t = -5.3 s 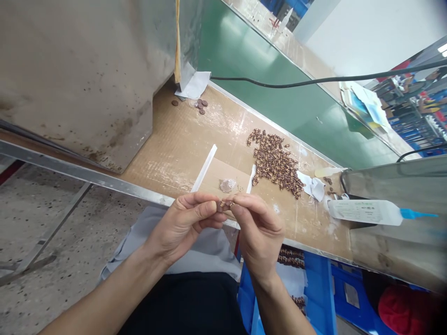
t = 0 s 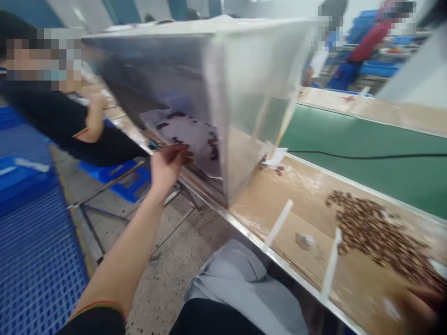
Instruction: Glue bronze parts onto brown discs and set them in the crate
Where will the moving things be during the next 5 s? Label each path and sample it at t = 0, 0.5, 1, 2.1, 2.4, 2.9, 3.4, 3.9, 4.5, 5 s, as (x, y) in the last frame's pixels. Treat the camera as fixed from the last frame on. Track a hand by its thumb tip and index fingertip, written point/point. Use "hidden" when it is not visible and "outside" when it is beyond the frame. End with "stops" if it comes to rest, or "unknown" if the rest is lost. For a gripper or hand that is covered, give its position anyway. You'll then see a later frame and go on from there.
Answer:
brown disc: hidden hidden hidden (285, 243) (287, 244) (295, 247) (298, 250) (299, 251) (302, 253) (309, 256)
small bronze part: hidden hidden (375, 272) (310, 236) (312, 237) (320, 250) (306, 247) (306, 248) (306, 252) (316, 256)
left hand: (189, 151)/(191, 149) (221, 151)/(218, 150) (249, 221)/(245, 223) (285, 243)/(288, 240) (285, 244)/(289, 240) (293, 246)/(296, 243) (298, 246)/(298, 246) (298, 247)/(297, 246) (303, 249)/(299, 249) (311, 254)/(306, 254)

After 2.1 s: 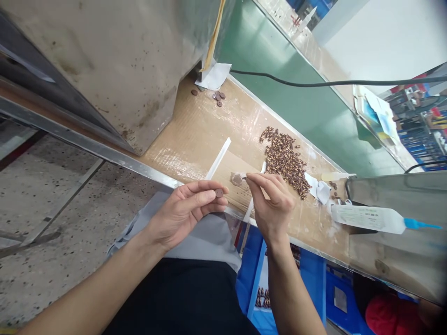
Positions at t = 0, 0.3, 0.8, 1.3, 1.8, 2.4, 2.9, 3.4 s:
brown disc: (219, 193) (221, 193) (230, 195) (234, 199) (234, 200) (237, 201) (243, 200) (279, 193)
small bronze part: (244, 178) (246, 178) (255, 192) (242, 193) (242, 194) (243, 200) (251, 200) (281, 195)
left hand: (218, 193)/(222, 188) (219, 194)/(223, 187) (228, 194)/(231, 189) (234, 194)/(233, 194) (234, 196)/(232, 194) (239, 198)/(234, 197) (245, 199)/(239, 198) (235, 192)/(232, 192)
right hand: (253, 180)/(245, 179) (254, 180)/(246, 178) (260, 192)/(262, 187) (248, 196)/(250, 191) (246, 198)/(249, 193) (245, 204)/(250, 202) (251, 206)/(257, 202) (287, 198)/(281, 194)

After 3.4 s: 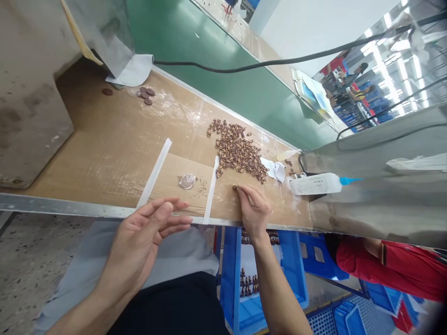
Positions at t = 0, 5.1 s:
right hand: (243, 189)/(237, 187) (233, 184)/(229, 183)

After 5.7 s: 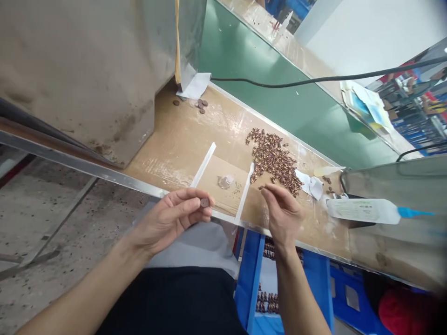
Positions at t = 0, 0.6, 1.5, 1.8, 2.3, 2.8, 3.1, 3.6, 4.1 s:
brown disc: (205, 202) (201, 196) (199, 195) (200, 195) (211, 199) (216, 205) (216, 208) stops
small bronze part: (262, 188) (227, 181) (226, 181) (227, 180) (238, 192) (228, 201) (225, 204) (223, 205) (223, 207)
left hand: (201, 201)/(206, 196) (200, 196)/(205, 192) (202, 196)/(205, 190) (201, 195)/(206, 191) (209, 199)/(210, 196) (215, 207)/(215, 200) (215, 209)/(212, 204) stops
right hand: (264, 190)/(265, 185) (236, 181)/(230, 181) (237, 182)/(228, 181) (235, 182)/(228, 180) (245, 196)/(244, 193) (235, 202)/(236, 197) (233, 204)/(232, 202) (231, 205)/(231, 202) (229, 209)/(231, 206)

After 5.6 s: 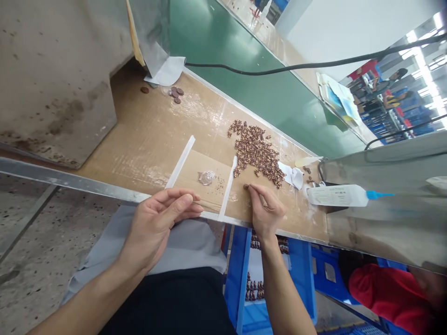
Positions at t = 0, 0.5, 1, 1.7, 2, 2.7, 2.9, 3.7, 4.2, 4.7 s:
brown disc: (246, 186) (244, 186) (255, 194) (266, 230) (269, 233) (285, 248) (283, 248) (284, 247) (281, 246) hidden
small bronze part: (249, 187) (247, 187) (259, 193) (269, 229) (271, 232) (286, 246) (284, 247) (284, 245) (281, 244) hidden
left hand: (194, 195)/(194, 197) (196, 196)/(192, 193) (226, 217)/(222, 215) (266, 233)/(261, 243) (268, 236)/(262, 245) (279, 242)/(271, 253) (275, 242)/(271, 252) (278, 243)/(273, 252) (272, 237)/(272, 252) (246, 247)/(239, 255)
right hand: (254, 188)/(250, 185) (252, 189)/(248, 187) (263, 197)/(263, 193) (275, 229)/(277, 227) (277, 232)/(280, 231) (300, 243)/(289, 242) (297, 242)/(287, 240) (298, 238)/(287, 242) (295, 236)/(286, 240) (267, 253)/(264, 257)

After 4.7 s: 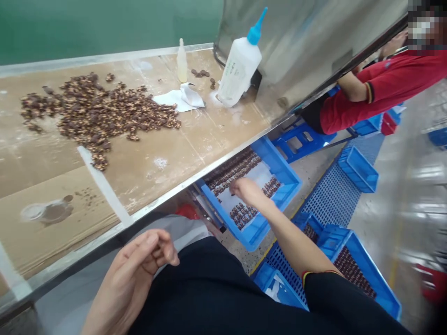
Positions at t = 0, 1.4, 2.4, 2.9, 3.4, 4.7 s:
left hand: (159, 235)/(169, 241) (133, 247)/(150, 251) unknown
right hand: (230, 189)/(231, 194) (176, 158)/(172, 160) unknown

